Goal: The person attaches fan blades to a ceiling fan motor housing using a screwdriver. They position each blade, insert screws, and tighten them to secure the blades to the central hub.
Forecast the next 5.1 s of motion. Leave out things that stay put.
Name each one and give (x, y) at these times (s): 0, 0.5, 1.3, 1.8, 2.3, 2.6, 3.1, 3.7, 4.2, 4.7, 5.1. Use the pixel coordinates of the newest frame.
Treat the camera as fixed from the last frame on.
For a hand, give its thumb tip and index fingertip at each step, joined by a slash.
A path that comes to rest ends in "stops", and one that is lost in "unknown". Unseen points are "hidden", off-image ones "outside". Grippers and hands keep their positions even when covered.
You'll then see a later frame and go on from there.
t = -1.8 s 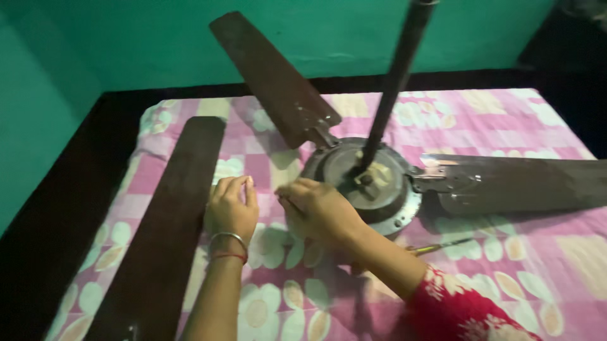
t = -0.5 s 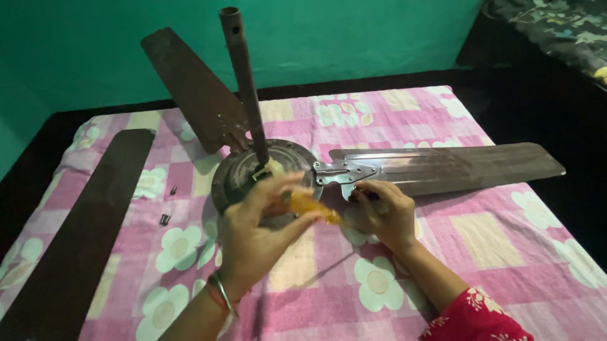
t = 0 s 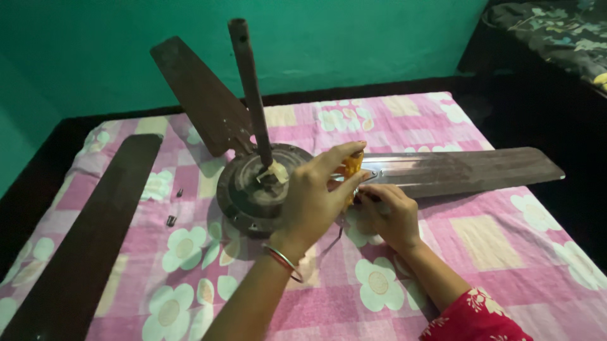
yellow-handled screwdriver: (350, 185) (302, 147) (270, 137) (265, 136) (264, 135) (263, 135) (261, 133) (260, 133) (260, 131) (263, 133) (268, 135)
small dark screw: (359, 191) (357, 192) (321, 174) (320, 172) (319, 172) (320, 172) (321, 170) (321, 172) (325, 172) (328, 173) (319, 172)
left hand: (371, 171)/(366, 138) (310, 156)/(290, 100) (283, 143)/(250, 84) (280, 141)/(245, 83) (278, 138)/(243, 81) (278, 135)/(241, 80) (276, 133)/(237, 85) (275, 131)/(236, 84) (274, 131)/(237, 84) (277, 132)/(238, 80) (282, 135)/(249, 88)
right hand: (363, 197)/(364, 185) (359, 197)/(360, 187) (329, 177)/(325, 169) (327, 175)/(322, 170) (326, 177)/(319, 170) (325, 176)/(318, 169) (324, 176)/(321, 165) (328, 176)/(323, 164) (333, 177)/(326, 163) (334, 175)/(327, 162) (327, 174)/(321, 165)

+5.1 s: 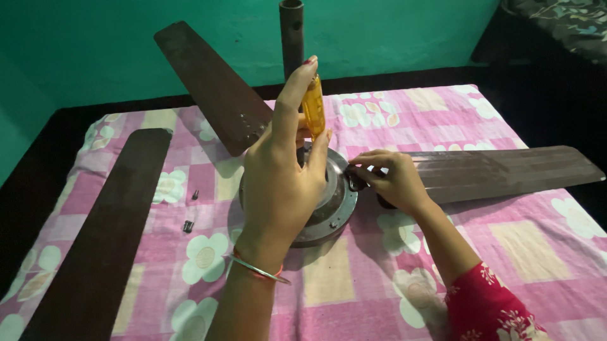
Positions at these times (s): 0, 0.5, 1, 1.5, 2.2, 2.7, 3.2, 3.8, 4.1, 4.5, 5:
yellow-handled screwdriver: (318, 131) (324, 131) (324, 130) (363, 104) (357, 102) (360, 102) (360, 102) (362, 101) (363, 101) (364, 102) (370, 104)
left hand: (330, 130)/(306, 75) (334, 132)/(315, 73) (335, 130)/(314, 67) (372, 104)/(365, 38) (366, 100)/(360, 34) (371, 98)/(367, 33) (370, 98)/(366, 33) (371, 98)/(371, 29) (372, 97)/(371, 31) (374, 100)/(374, 34) (388, 102)/(384, 34)
right hand: (356, 171)/(350, 160) (355, 170)/(350, 161) (349, 172)/(345, 163) stops

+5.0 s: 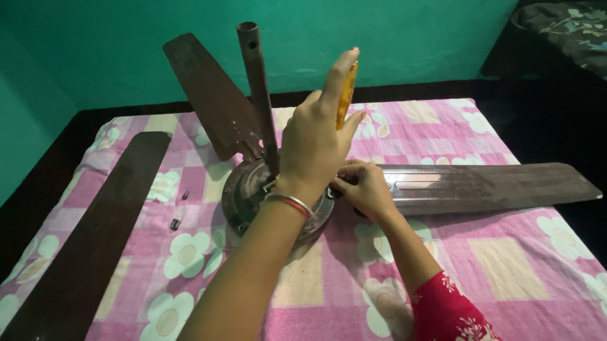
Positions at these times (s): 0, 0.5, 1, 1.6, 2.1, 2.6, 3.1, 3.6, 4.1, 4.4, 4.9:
yellow-handled screwdriver: (341, 116) (345, 103) (344, 101) (347, 102) (347, 101) (344, 105) (344, 104) (344, 105) (338, 105) (342, 106) (344, 101)
left hand: (361, 114)/(350, 52) (354, 104)/(354, 45) (352, 103)/(349, 43) (359, 105)/(353, 46) (354, 102)/(355, 43) (351, 104)/(349, 45) (352, 104)/(349, 45) (354, 105)/(350, 44) (355, 104)/(344, 49) (353, 101)/(346, 44) (357, 93)/(351, 42)

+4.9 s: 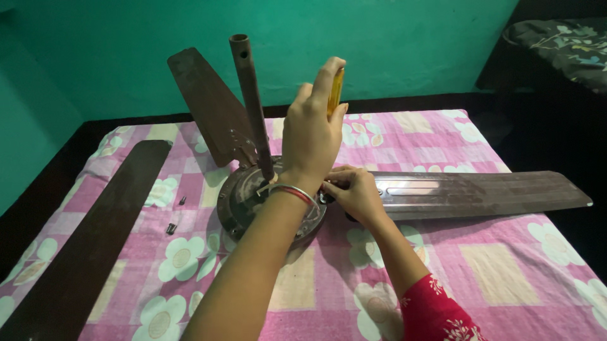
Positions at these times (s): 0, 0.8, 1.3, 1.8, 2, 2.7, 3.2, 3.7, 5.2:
brown fan blade: (459, 195) (459, 195) (459, 195) (459, 195) (459, 195) (459, 195) (458, 195) (476, 188) (486, 184)
left hand: (345, 104)/(338, 57) (345, 105)/(341, 58) (346, 103)/(340, 58) (346, 107)/(339, 63) (346, 104)/(340, 59) (348, 107)/(340, 68) (346, 108)/(339, 70) (350, 105)/(343, 67) (344, 97)/(336, 59)
right hand: (323, 184)/(321, 176) (322, 185)/(323, 179) (323, 185)/(324, 181) (322, 184)/(321, 181) (322, 184)/(324, 179) (408, 177)/(440, 161) (433, 189)/(430, 182) (421, 189)/(415, 184) (412, 188)/(418, 185)

